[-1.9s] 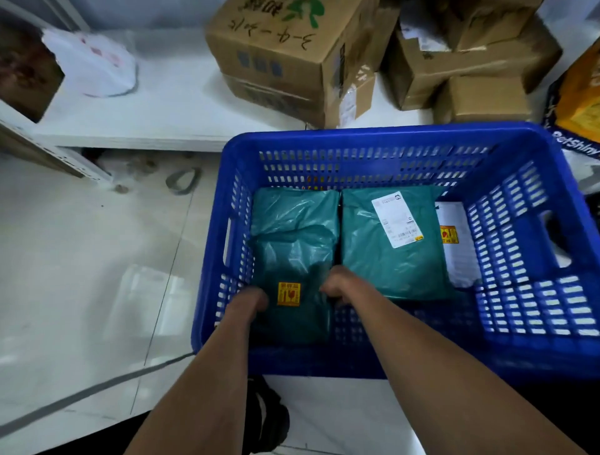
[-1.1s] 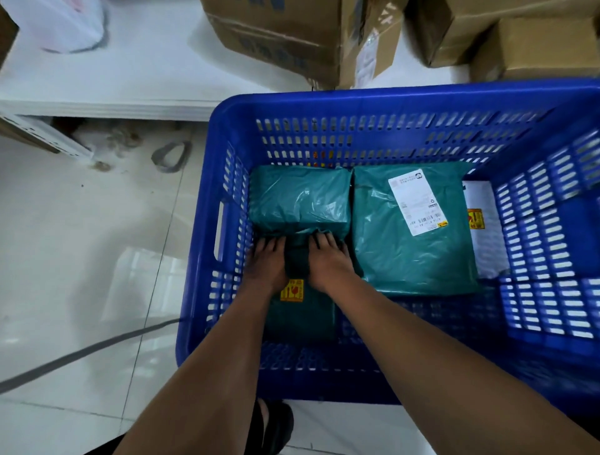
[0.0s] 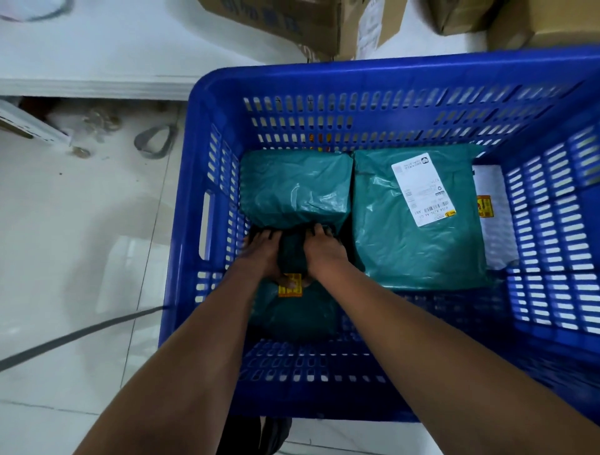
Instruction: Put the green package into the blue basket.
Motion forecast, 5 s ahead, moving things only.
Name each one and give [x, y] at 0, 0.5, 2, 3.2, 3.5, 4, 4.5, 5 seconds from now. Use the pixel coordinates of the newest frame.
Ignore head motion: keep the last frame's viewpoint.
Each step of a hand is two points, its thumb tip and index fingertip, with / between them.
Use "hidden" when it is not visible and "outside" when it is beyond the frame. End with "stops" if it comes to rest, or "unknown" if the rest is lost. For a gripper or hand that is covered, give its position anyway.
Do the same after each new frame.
small green package with yellow sticker: [293, 288] [299, 289] hidden outside stops
large boxy green package: hidden hidden hidden hidden hidden [529, 143] [490, 179] [486, 183]
left hand: [293, 287]/[279, 230] [302, 273]/[289, 224] unknown
right hand: [311, 284]/[312, 230] [305, 257]/[315, 218] unknown

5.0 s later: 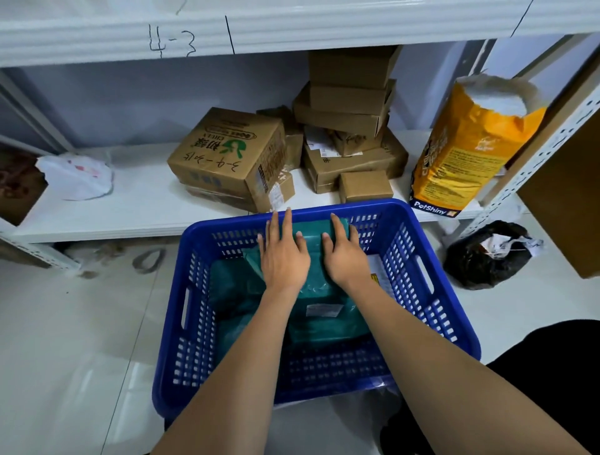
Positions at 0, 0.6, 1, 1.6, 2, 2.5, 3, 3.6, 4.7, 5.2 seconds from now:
large boxy green package: [312, 265] [310, 265] [310, 264] [315, 271] [314, 272] [324, 280] [326, 247] [316, 246] stops
left hand: [298, 233]/[287, 209] [272, 227]/[296, 239] [282, 226]/[301, 246] [289, 249]/[301, 289] [286, 281]/[298, 310] [287, 241]/[269, 229] [297, 283]/[284, 226] [270, 255]/[264, 218] [285, 215]/[298, 242] [288, 217]/[294, 243]
right hand: [325, 233]/[335, 216] [349, 224]/[324, 244] [343, 230]/[320, 245] [343, 254]/[329, 262] [343, 275]/[337, 280] [361, 222]/[339, 242] [394, 208]/[350, 218] [338, 206]/[348, 191] [329, 211]/[313, 226] [329, 213]/[313, 227]

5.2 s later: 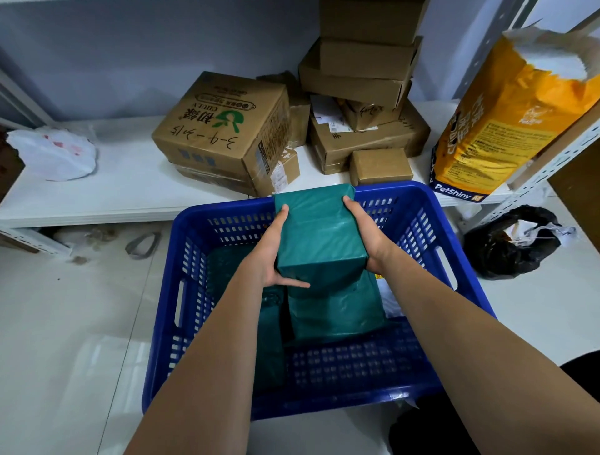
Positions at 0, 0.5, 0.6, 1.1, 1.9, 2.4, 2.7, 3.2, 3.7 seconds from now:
large boxy green package: [321, 238] [312, 237] [309, 241] [338, 273] [280, 251] [270, 248] [248, 247] stops
left hand: [294, 203]/[300, 233] [285, 210]/[296, 237] [278, 217]/[292, 241] [308, 273]/[303, 254] [223, 251]/[242, 260] [221, 278]/[226, 273] [216, 288]/[215, 285] [188, 239]/[202, 254] [198, 245]/[202, 267]
right hand: [342, 198]/[322, 215] [336, 198]/[316, 215] [339, 200]/[314, 219] [388, 213]/[346, 235] [263, 275]/[290, 239] [325, 243]/[331, 235] [299, 243]/[309, 227] [302, 225]/[311, 218] [287, 234]/[308, 230]

